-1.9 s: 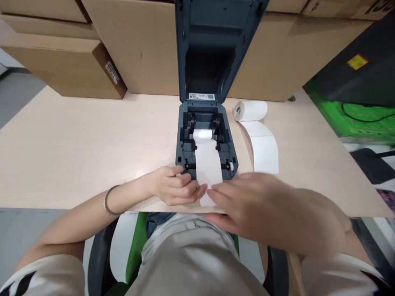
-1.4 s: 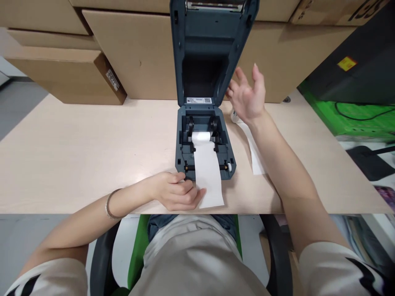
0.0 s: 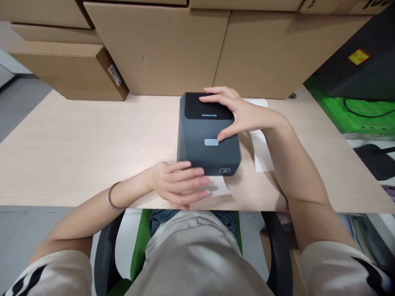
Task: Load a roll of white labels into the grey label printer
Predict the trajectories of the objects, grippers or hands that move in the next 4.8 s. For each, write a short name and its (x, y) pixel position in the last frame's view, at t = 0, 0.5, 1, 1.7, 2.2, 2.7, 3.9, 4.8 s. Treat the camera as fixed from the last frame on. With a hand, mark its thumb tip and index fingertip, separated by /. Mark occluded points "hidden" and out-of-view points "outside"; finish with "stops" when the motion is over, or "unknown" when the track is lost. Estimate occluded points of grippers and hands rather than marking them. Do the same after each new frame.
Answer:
grey label printer lid: (210, 133) (209, 133) (209, 133) (207, 133) (224, 84) (226, 52) (211, 52) (211, 52)
left hand: (193, 211)/(204, 193) (186, 173)/(204, 149) (193, 190)/(208, 171) (204, 185)/(209, 187) (199, 184)/(211, 186) (197, 179)/(206, 191) (191, 202)/(203, 192) (184, 143)/(192, 138)
right hand: (214, 144)/(197, 99) (215, 144)/(202, 85) (225, 153)/(216, 144) (224, 151)/(208, 149) (239, 113)/(252, 30) (237, 73)/(255, 42) (226, 88)/(225, 83) (206, 131)/(204, 135)

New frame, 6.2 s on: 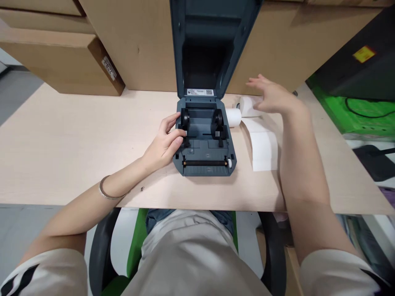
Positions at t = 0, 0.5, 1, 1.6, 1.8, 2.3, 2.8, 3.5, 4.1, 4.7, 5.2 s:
large white label roll: (252, 106) (268, 100) (274, 115) (201, 124) stops
left hand: (180, 140)/(187, 138) (181, 141)/(187, 138) (181, 140)/(184, 141) (182, 140)/(184, 140) (182, 140)/(183, 141) (183, 140)/(183, 141) (184, 140)/(183, 141) (188, 145)/(183, 139) (176, 141)/(180, 134) (189, 204)/(196, 189) (196, 188)/(199, 190)
right hand: (253, 106)/(244, 85) (265, 113)/(269, 91) (304, 120)/(293, 91) (208, 135)/(198, 120) (205, 135)/(198, 123) (203, 129)/(196, 108) (194, 170)/(195, 150) (192, 184)/(198, 154) (196, 182)/(200, 155) (217, 204)/(204, 182) (253, 59)/(258, 36)

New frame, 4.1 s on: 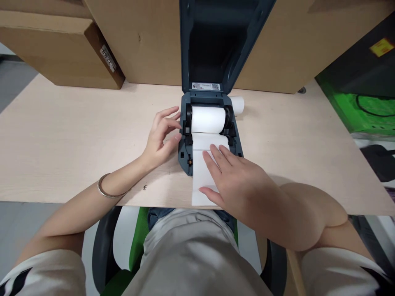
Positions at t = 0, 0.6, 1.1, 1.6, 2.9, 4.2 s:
grey label printer lid: (219, 41) (219, 41) (219, 41) (232, 11) (218, 123) (215, 130)
left hand: (180, 138)/(184, 131) (194, 204)/(201, 188) (200, 188)/(203, 189) (198, 202)/(192, 203) (196, 207)/(201, 191) (187, 177)/(207, 166)
right hand: (201, 181)/(205, 153) (223, 205)/(210, 182) (266, 49)/(272, 24) (238, 75)/(243, 24) (219, 157)/(193, 106) (224, 162)/(196, 113)

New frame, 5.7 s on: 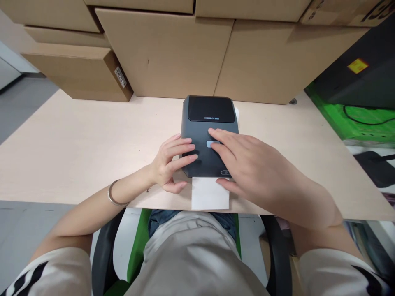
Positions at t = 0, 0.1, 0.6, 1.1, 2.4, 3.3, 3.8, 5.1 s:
grey label printer lid: (210, 136) (210, 136) (210, 136) (210, 136) (227, 55) (216, 60) (216, 55) (216, 55)
left hand: (186, 186)/(196, 163) (185, 186)/(195, 163) (189, 183)/(198, 153) (200, 184)/(201, 140) (186, 145)/(190, 129) (189, 144)/(190, 137) (189, 143)/(188, 141) (189, 143)/(188, 141)
right hand: (217, 169)/(210, 147) (215, 170)/(210, 147) (207, 167)/(208, 147) (222, 145)/(214, 156) (272, 55)/(266, 61) (227, 90)/(236, 74) (207, 139)/(201, 123) unknown

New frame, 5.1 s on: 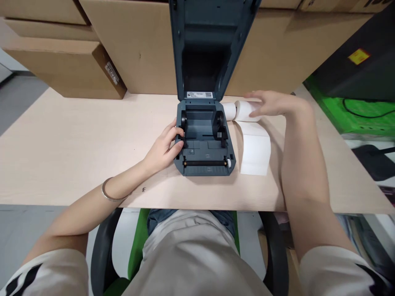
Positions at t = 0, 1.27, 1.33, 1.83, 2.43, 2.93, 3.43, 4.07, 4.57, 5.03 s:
small white paper roll: (229, 111) (229, 117) (229, 116) (218, 105) (201, 122) (200, 124) (201, 128) (198, 124) (198, 130) (199, 130)
left hand: (184, 141)/(183, 139) (184, 141)/(183, 139) (184, 141)/(183, 139) (184, 141)/(183, 140) (184, 141)/(185, 139) (185, 142)/(186, 139) (185, 143)/(189, 138) stops

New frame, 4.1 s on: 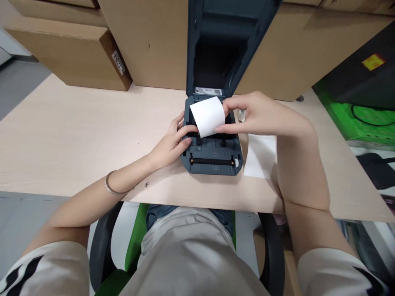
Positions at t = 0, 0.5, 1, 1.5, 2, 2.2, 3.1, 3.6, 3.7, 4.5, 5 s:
grey label printer lid: (226, 44) (226, 44) (226, 44) (226, 44) (226, 44) (226, 44) (227, 105) (219, 127) (218, 127) (215, 130) (237, 98)
left hand: (191, 140)/(198, 132) (192, 139)/(197, 133) (191, 140)/(197, 133) (189, 140)/(198, 127) (201, 180)/(206, 187) (201, 182)/(203, 185) unknown
right hand: (215, 131)/(223, 125) (224, 156)/(226, 164) (227, 159)/(225, 169) (243, 180)/(230, 188) (244, 105)/(254, 124) (256, 59)/(254, 53) (248, 64)/(220, 63) (218, 142)/(198, 92) (219, 166)/(193, 103) (211, 178)/(188, 117) (237, 142)/(233, 74)

